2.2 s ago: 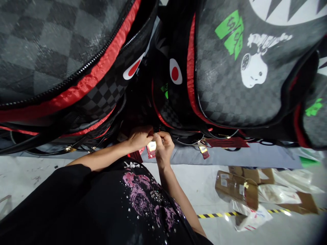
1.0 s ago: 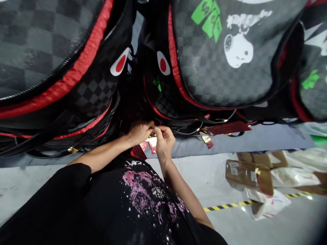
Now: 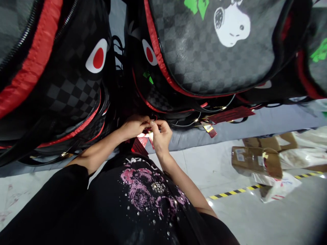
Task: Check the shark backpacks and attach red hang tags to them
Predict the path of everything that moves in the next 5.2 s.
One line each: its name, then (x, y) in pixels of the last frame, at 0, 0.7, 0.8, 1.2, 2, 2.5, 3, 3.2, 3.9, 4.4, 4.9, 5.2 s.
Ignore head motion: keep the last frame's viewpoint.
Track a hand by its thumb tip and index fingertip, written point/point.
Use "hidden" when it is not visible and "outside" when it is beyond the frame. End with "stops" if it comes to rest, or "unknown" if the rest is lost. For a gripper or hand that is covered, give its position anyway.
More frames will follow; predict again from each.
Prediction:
red hang tag with yellow label: (148, 130) (148, 131) (148, 130) (147, 130) (147, 130) (144, 124) stops
left hand: (149, 124)/(150, 125) (147, 125)/(149, 125) (148, 125)/(150, 126) (147, 124)/(149, 125) (149, 124)/(149, 126) (130, 122)/(131, 120) (136, 127)/(132, 131) (132, 130)/(130, 132) (125, 131)/(127, 133) (122, 128)/(123, 130) (128, 123)/(123, 125) (122, 117)/(120, 119)
right hand: (153, 121)/(153, 126) (152, 122)/(152, 127) (151, 122)/(152, 127) (151, 122)/(151, 127) (152, 122)/(152, 127) (153, 124)/(152, 128) (143, 132)/(143, 136) (138, 131)/(138, 135) (133, 124)/(135, 128) (134, 127)/(132, 130) (130, 146)/(127, 150) (139, 137)/(138, 140)

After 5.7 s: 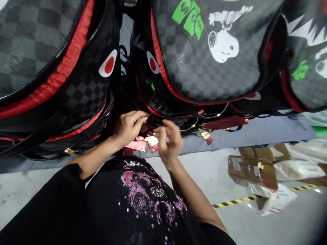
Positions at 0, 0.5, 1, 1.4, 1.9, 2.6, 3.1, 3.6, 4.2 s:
red hang tag with yellow label: (144, 126) hidden hidden hidden hidden (165, 128) (167, 127) (169, 126) (170, 119)
left hand: (145, 118)/(149, 119) (152, 103)/(159, 102) (150, 100)/(155, 102) (161, 99)/(167, 101) (160, 98)/(167, 100) (163, 123)/(169, 109) unknown
right hand: (160, 129)/(161, 120) (178, 107)/(181, 105) (177, 110)/(174, 108) (179, 109)/(173, 112) (179, 105)/(176, 109) (201, 108)/(199, 113) (200, 123)/(205, 123) (191, 129)/(192, 123) (185, 104)/(181, 106)

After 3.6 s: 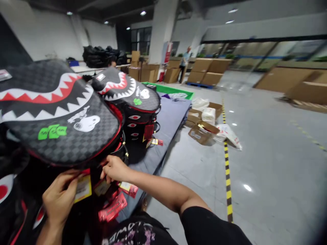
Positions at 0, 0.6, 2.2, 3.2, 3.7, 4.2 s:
red hang tag with yellow label: (82, 187) (77, 184) (88, 184) (89, 174) (117, 165) hidden
left hand: (79, 178)/(79, 177) (75, 177)/(79, 176) (83, 174)/(87, 172) (88, 172)/(89, 170) unknown
right hand: (105, 172)/(101, 169) (76, 170)/(82, 168) (82, 169)/(84, 170) (88, 167)/(90, 168) (91, 169)/(95, 169) (90, 171)/(92, 173)

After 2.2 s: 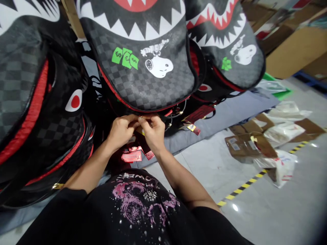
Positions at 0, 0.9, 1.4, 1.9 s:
red hang tag with yellow label: (141, 135) (146, 127) (173, 132) hidden
left hand: (137, 123)/(141, 123) (144, 123)/(145, 122) unknown
right hand: (140, 118)/(140, 119) (148, 119)/(150, 121) (151, 122)/(153, 125) (149, 124)/(151, 127)

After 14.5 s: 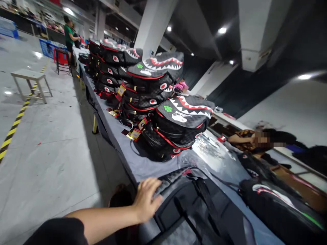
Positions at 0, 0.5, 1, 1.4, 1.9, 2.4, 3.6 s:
black checkered shark backpack: (197, 213) (198, 240) outside outside outside outside outside

